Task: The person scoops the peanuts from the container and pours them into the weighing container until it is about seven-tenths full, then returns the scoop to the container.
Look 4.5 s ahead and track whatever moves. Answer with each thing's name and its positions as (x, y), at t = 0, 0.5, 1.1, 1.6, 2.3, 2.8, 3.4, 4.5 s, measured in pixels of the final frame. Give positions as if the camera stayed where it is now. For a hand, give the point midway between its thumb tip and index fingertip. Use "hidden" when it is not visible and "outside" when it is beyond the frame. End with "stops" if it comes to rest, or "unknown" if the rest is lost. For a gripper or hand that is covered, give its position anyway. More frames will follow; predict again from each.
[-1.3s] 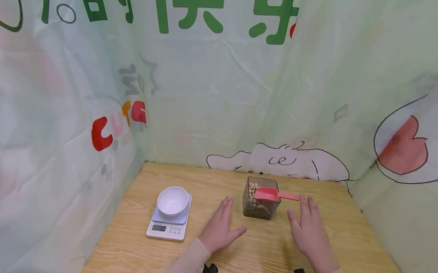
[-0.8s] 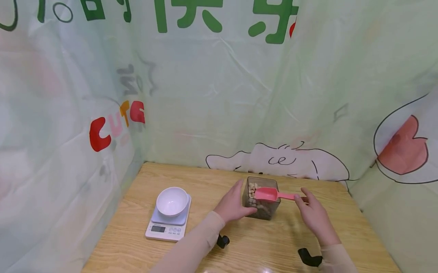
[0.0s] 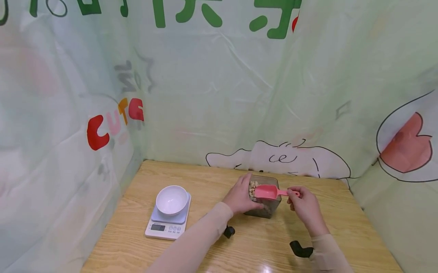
pink plastic scoop: (271, 192) (271, 193) (273, 197) (273, 199) (273, 197) (271, 200) (265, 203) (264, 203)
translucent gray peanut container: (261, 197) (262, 199) (261, 207) (261, 212) stops
left hand: (268, 188) (268, 189) (267, 198) (265, 203) stops
right hand: (298, 189) (297, 189) (298, 191) (293, 195) (298, 193) (289, 196) (284, 198) (282, 198)

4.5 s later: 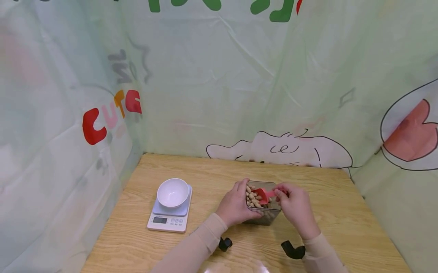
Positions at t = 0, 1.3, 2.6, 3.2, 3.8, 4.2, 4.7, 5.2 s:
right hand: (284, 190) (283, 191) (282, 192) (281, 192) (289, 192) (292, 193) (293, 194) (299, 192)

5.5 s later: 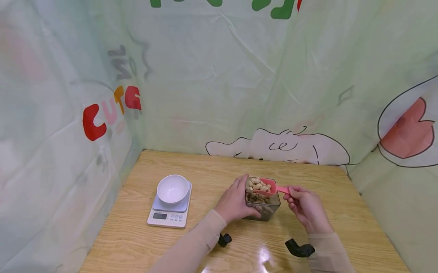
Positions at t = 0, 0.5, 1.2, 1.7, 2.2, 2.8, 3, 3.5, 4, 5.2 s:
pink plastic scoop: (270, 187) (264, 183) (238, 179) (219, 181) (206, 180) (191, 184) (190, 183) (188, 183) (188, 180) (193, 181)
scoopful of peanuts: (259, 185) (254, 181) (228, 179) (210, 182) (196, 181) (182, 185) (182, 185) (180, 186) (177, 188) (174, 191)
left hand: (264, 192) (252, 189) (220, 181) (202, 182) (186, 186) (183, 188) unknown
right hand: (297, 186) (292, 181) (264, 176) (245, 177) (232, 175) (216, 178) (216, 177) (212, 176) (209, 175) (220, 175)

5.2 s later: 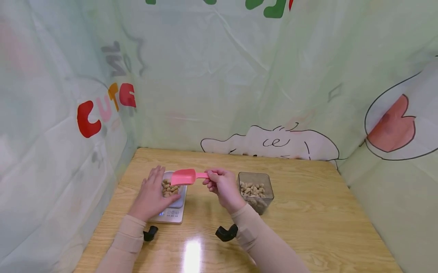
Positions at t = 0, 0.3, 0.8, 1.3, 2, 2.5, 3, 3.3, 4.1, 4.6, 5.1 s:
pink plastic scoop: (189, 177) (197, 172) (225, 170) (255, 173) (268, 181) (268, 182) (265, 185) (268, 185) (264, 189) stops
left hand: (183, 180) (189, 179) (206, 183) (225, 182) (250, 185) (255, 185) stops
right hand: (216, 171) (226, 168) (254, 169) (284, 173) (296, 179) (291, 178) (287, 179) (287, 178) (286, 181) (281, 184) (283, 180)

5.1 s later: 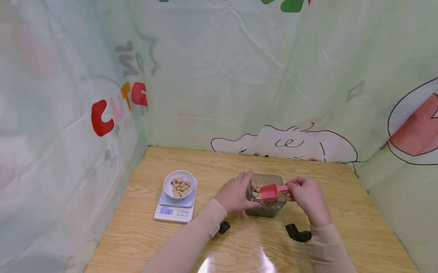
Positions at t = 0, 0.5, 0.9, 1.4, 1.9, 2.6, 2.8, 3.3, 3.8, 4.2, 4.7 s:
right hand: (297, 183) (292, 188) (293, 184) (288, 188) (288, 186) (290, 186) (289, 186) (286, 189) (288, 186) (286, 189) (291, 186)

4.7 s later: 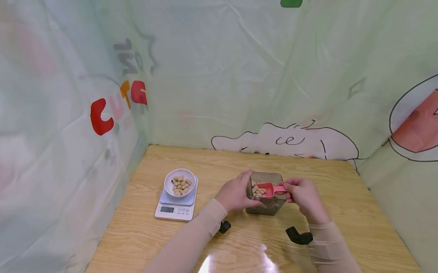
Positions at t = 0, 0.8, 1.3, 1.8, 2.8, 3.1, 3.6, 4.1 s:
pink plastic scoop: (270, 190) (271, 189) (269, 190) (272, 188) (279, 185) (276, 181) (262, 177) (242, 175)
scoopful of peanuts: (259, 191) (258, 189) (258, 189) (259, 186) (267, 182) (263, 178) (250, 174) (229, 174)
left hand: (268, 186) (268, 186) (268, 185) (268, 185) (268, 185) (268, 185) (248, 180) (222, 177)
right hand: (292, 184) (292, 183) (290, 184) (295, 184) (305, 183) (302, 178) (288, 173) (266, 171)

